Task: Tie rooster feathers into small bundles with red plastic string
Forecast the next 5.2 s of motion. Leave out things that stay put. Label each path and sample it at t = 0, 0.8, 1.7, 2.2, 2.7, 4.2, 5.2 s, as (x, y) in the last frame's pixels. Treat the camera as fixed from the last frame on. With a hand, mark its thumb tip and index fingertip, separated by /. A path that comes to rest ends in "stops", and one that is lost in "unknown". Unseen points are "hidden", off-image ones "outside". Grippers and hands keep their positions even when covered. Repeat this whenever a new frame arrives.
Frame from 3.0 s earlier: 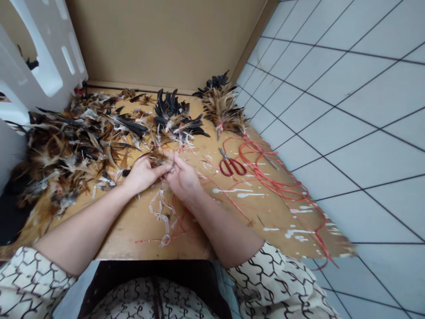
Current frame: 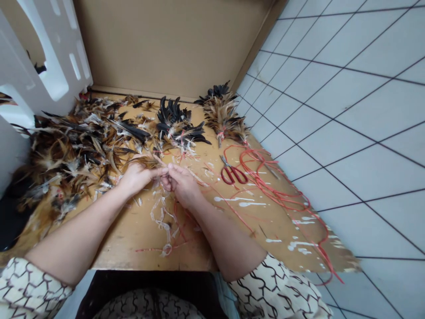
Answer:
small bunch of brown feathers: (155, 162) (157, 160) (177, 146) (180, 145) (171, 153) (161, 155) (171, 162)
left hand: (171, 169)/(169, 176) (168, 160)/(162, 160) (153, 149)/(147, 151) (166, 155)/(163, 157) (170, 167)/(170, 162) (171, 166)/(164, 160) (169, 172)/(179, 168)
right hand: (165, 161)/(164, 175) (168, 162)/(170, 175) (184, 156)/(185, 164) (178, 156)/(181, 164) (175, 155)/(175, 169) (168, 164)/(165, 174) (170, 165)/(170, 174)

